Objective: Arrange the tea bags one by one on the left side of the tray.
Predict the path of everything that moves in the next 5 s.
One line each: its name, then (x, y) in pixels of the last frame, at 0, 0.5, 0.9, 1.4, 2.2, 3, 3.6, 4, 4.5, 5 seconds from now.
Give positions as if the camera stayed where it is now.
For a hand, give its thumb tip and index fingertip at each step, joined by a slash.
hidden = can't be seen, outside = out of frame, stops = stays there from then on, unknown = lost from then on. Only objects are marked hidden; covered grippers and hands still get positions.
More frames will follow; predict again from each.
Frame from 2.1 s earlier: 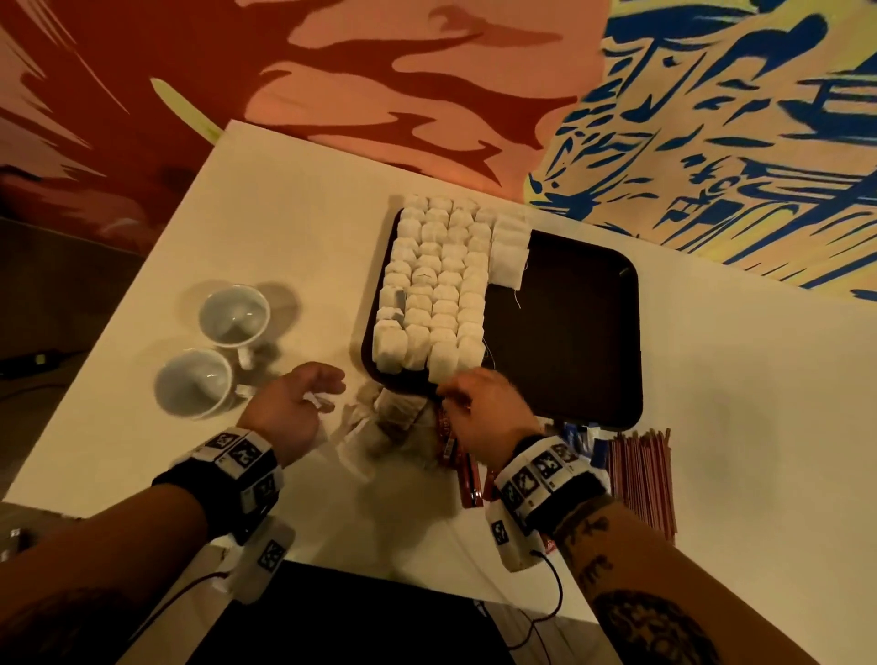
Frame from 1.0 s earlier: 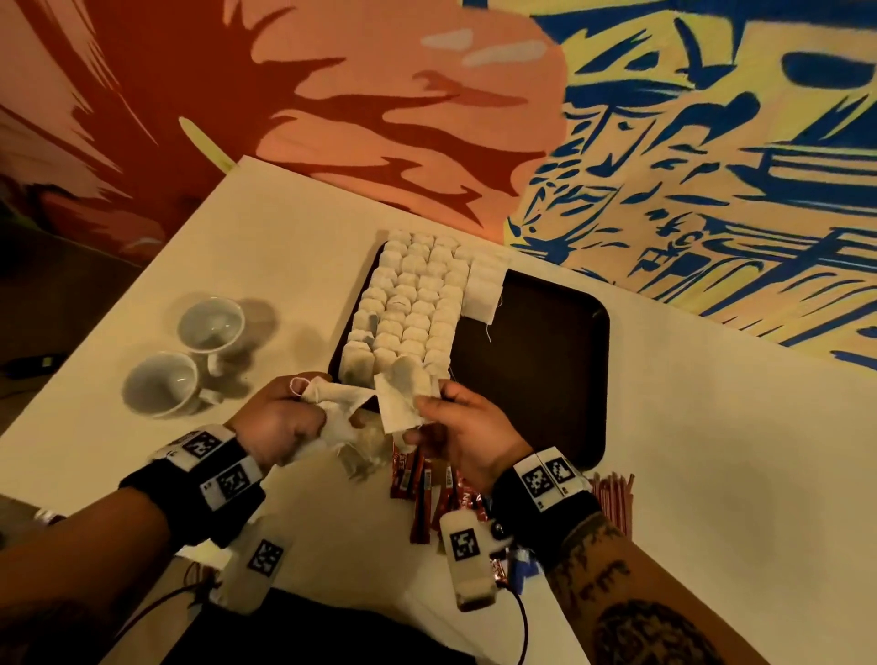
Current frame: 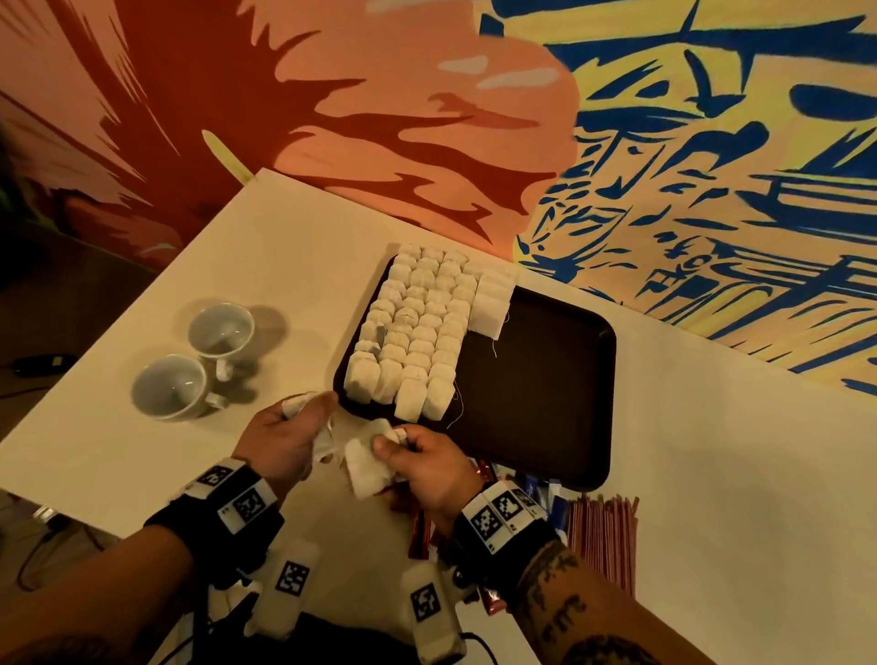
bunch of white tea bags: (310, 422) (359, 423) (364, 413) (357, 399) (319, 408) (294, 392) (315, 380) (359, 393) (378, 416) (385, 396)
white tea bag: (370, 457) (401, 415) (411, 400) (428, 399) (415, 399) (382, 391) (383, 383) hidden hidden hidden
white tea bag: hidden hidden hidden hidden hidden hidden hidden (376, 372) (413, 388) (437, 373)
left hand: (332, 391)/(332, 420) (383, 383)/(397, 411) (386, 420)/(397, 411) (389, 402)/(396, 390) (349, 405)/(347, 414) (323, 382)/(322, 383) (330, 355)/(341, 362) (356, 319)/(395, 352) (401, 349)/(434, 357) (423, 374)/(425, 363)
right hand: (369, 437)/(369, 444) (394, 403)/(397, 408) (420, 387)/(413, 394) (435, 394)/(429, 390) (416, 391)/(413, 388) (385, 387)/(386, 378) (384, 357)/(391, 342) (356, 376)/(369, 370) (414, 400)/(436, 391) (428, 384)/(432, 366)

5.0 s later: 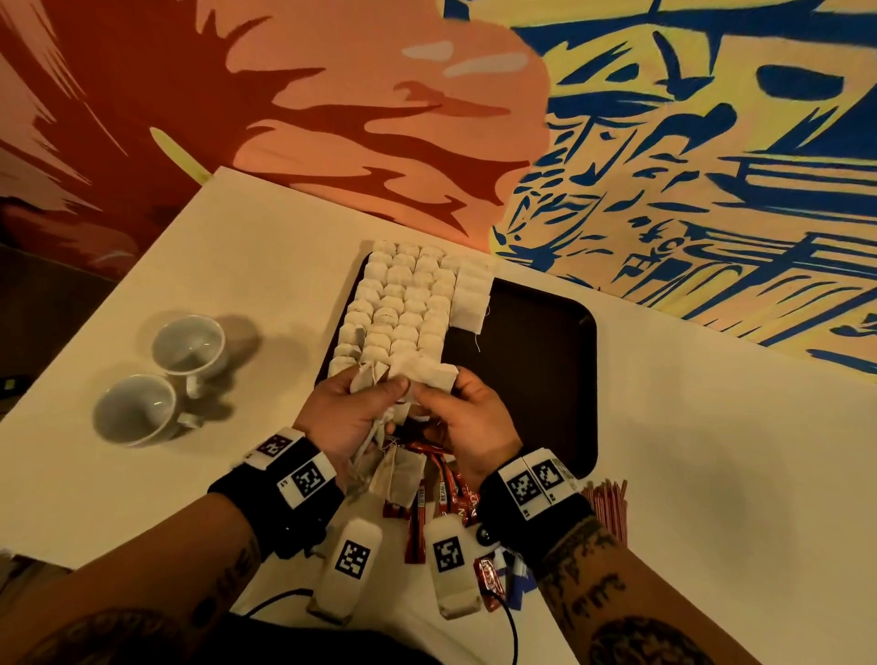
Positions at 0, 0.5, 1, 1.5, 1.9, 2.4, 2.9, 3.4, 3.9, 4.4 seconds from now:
bunch of white tea bags: (370, 404) (401, 365) (398, 338) (350, 325) (360, 332) (380, 337) (420, 372) (435, 384) (431, 391) (427, 396)
white tea bag: (422, 376) (424, 371) (441, 376) (464, 341) (465, 330) (464, 322) stops
white tea bag: hidden hidden hidden hidden hidden hidden (433, 370) (463, 363) (459, 375) (461, 393)
left hand: (408, 379)/(409, 366) (428, 369)/(426, 361) (424, 345)/(416, 342) (375, 314)/(375, 335) (385, 330)/(383, 346) (410, 332)/(409, 339) (450, 395)/(441, 379) (467, 376)/(475, 370) (456, 363)/(452, 390) (453, 362)/(450, 384)
right hand: (414, 388)/(416, 369) (432, 382)/(430, 347) (444, 369)/(430, 358) (463, 333)/(472, 335) (460, 322)/(473, 320) (466, 301)/(482, 299) (432, 366)/(438, 364) (475, 355)/(479, 373) (487, 357)/(485, 370) (476, 395)/(450, 374)

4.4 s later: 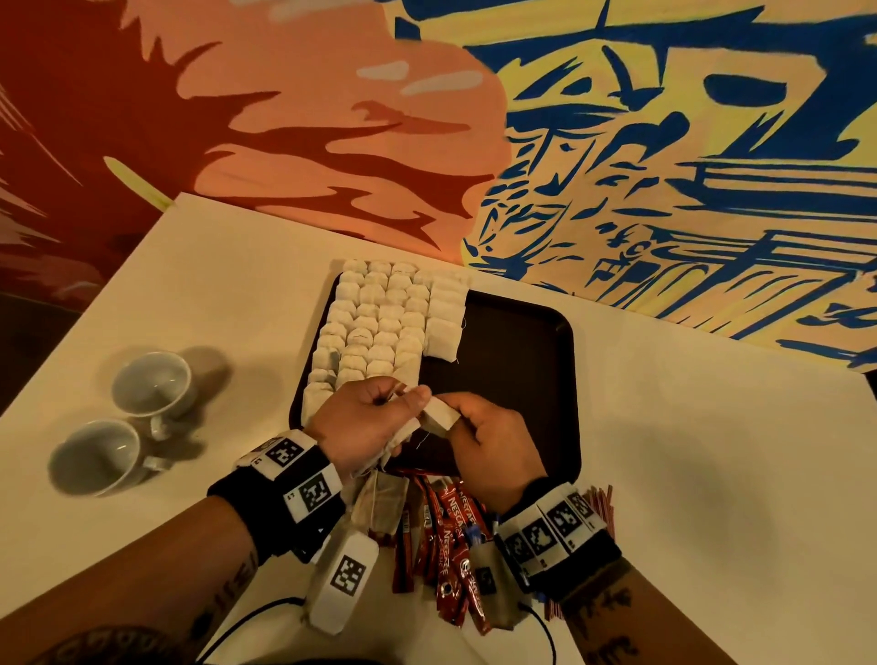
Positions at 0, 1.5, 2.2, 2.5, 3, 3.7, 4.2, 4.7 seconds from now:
bunch of white tea bags: (401, 422) (338, 380) (370, 407) (392, 410) (409, 409) (403, 417) (400, 407) (366, 407)
white tea bag: (437, 415) (438, 359) (441, 349) stops
white tea bag: hidden hidden (385, 378) (407, 384) (444, 389) (471, 373) (444, 405) (445, 414)
left hand: (426, 385)/(424, 408) (360, 372)/(364, 375) (376, 379)/(391, 376) (409, 386)/(413, 378) (445, 414)/(444, 390) (408, 406)/(426, 395) (439, 412)/(421, 414) (390, 387)/(379, 400)
right hand: (453, 417)/(425, 397) (441, 345)/(444, 343) (380, 390)/(398, 379) (399, 401)/(414, 405) (453, 394)/(457, 409) (484, 364)/(479, 368) (439, 398)/(432, 386) (445, 401)/(442, 399)

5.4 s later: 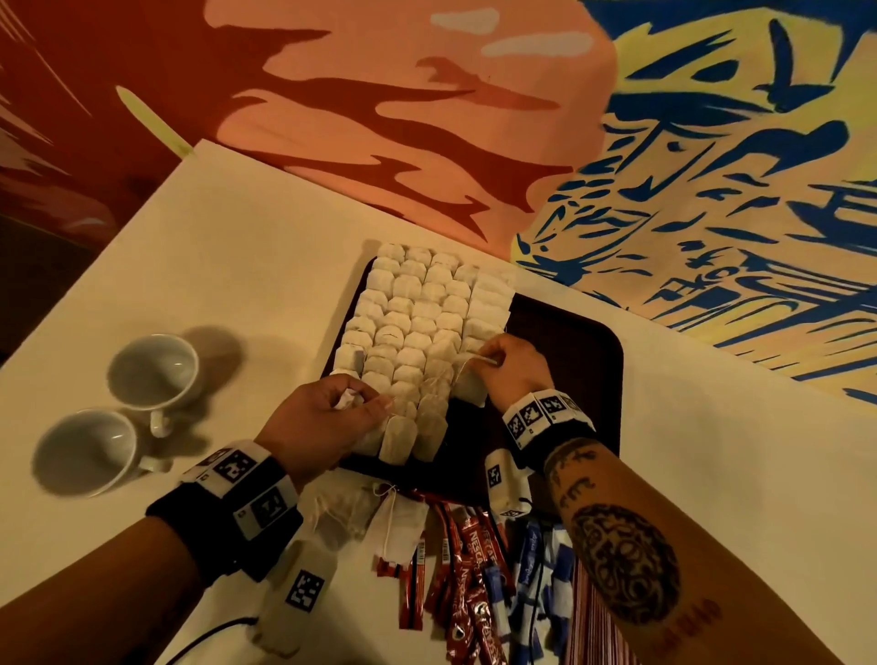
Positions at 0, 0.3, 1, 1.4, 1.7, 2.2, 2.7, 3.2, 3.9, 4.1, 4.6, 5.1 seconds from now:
bunch of white tea bags: (351, 402) (365, 399) (396, 388) (418, 417) (429, 420) (444, 455) (396, 414) (363, 387) (370, 382) (375, 387) (371, 385) (398, 396)
white tea bag: hidden hidden (427, 413) (481, 407) (486, 427) (494, 455) (507, 439) (471, 436) (470, 393) (470, 390) stops
left hand: (391, 392)/(383, 401) (403, 389)/(393, 400) (436, 375)/(436, 382) (464, 397)/(465, 391) (480, 421)/(471, 411) (496, 475)/(489, 464) (408, 414)/(404, 401) (373, 389)/(378, 388) (379, 382)/(383, 380) (388, 385)/(392, 383) (384, 385)/(389, 385) (411, 402)/(415, 398)
right hand: (471, 359)/(481, 356) (479, 372)/(497, 377) (402, 432)/(425, 414) (492, 434)/(502, 438) (489, 468)/(507, 459) (506, 466)/(506, 451) (511, 432)/(509, 429) (473, 420)/(469, 416) (464, 382)/(470, 378) (462, 377)/(469, 376) (459, 396)/(479, 379) (458, 379)/(460, 375)

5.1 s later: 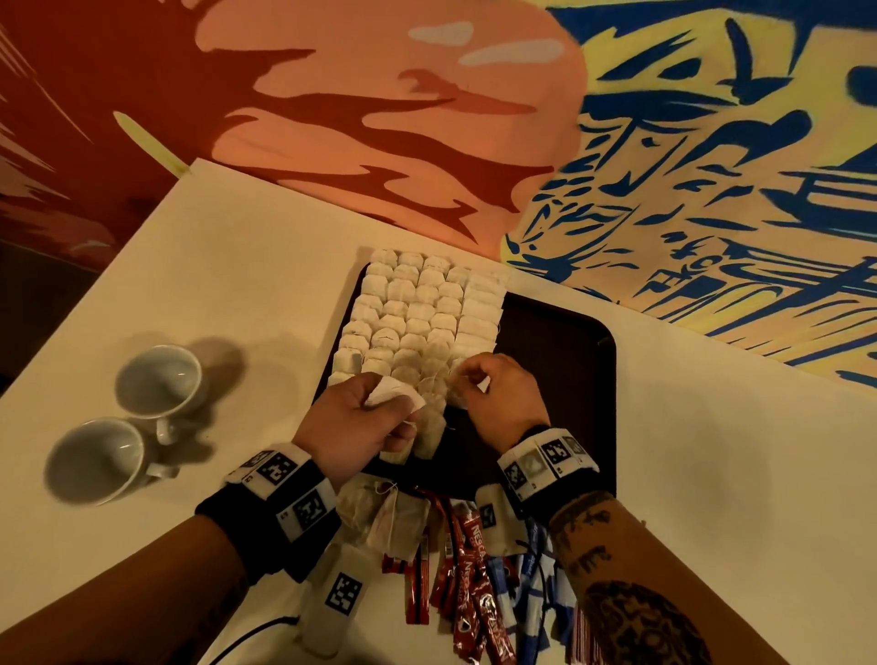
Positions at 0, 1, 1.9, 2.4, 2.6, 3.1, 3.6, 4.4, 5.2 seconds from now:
bunch of white tea bags: (395, 395) (480, 463) (464, 406) (465, 404) (464, 394) stops
small bunch of white tea bags: (384, 516) (384, 516) (384, 516) (384, 516) (384, 516) (383, 494) (324, 465) (422, 461) (409, 455)
white tea bag: hidden hidden hidden hidden hidden hidden hidden (449, 490) (496, 464)
left hand: (407, 399)/(411, 395) (452, 477)/(461, 473) (316, 427)/(316, 396) (317, 427)/(312, 396) (312, 446)/(300, 448) (395, 532)/(363, 489) (322, 512)/(326, 486) (445, 438)/(453, 461) (426, 457)/(444, 437)
right hand: (453, 376)/(456, 372) (499, 474)/(492, 471) (460, 397)/(467, 394) (463, 397)/(481, 390) (472, 438)/(487, 439) (469, 499)/(482, 479) (473, 495)/(483, 480) (437, 497)/(458, 493) (504, 447)/(499, 438)

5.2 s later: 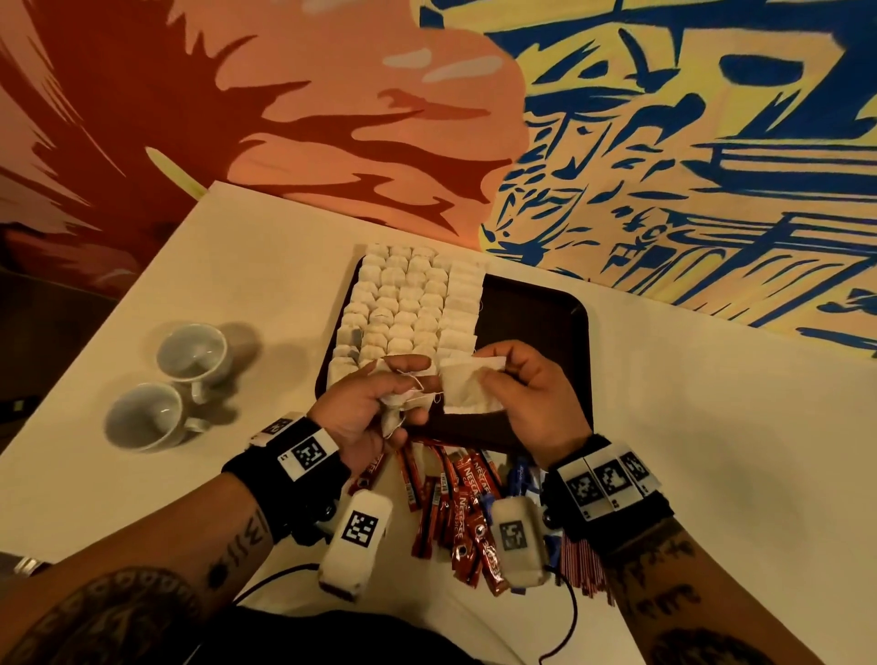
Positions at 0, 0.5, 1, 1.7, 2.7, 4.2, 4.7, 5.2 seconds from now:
small bunch of white tea bags: (403, 398) (410, 412) (345, 417) (336, 397) (387, 402) (426, 401) (367, 400) (361, 384)
white tea bag: (470, 384) (455, 414) (468, 415) (450, 387) hidden hidden (453, 381) (453, 381)
white tea bag: hidden hidden hidden hidden (400, 376) (468, 391) (480, 399) (446, 404)
left hand: (414, 385)/(427, 368) (451, 422)/(447, 423) (357, 384)/(359, 394) (340, 367)/(350, 377) (379, 319)/(435, 342) (456, 402)/(452, 402) (365, 405)/(389, 377) (371, 388)/(364, 351)
right hand: (476, 372)/(470, 361) (455, 399)/(444, 391) (468, 403)/(464, 406) (444, 376)/(451, 373) (398, 369)/(409, 367) (470, 372)/(471, 364) (474, 391)/(469, 390) (454, 394)/(450, 397)

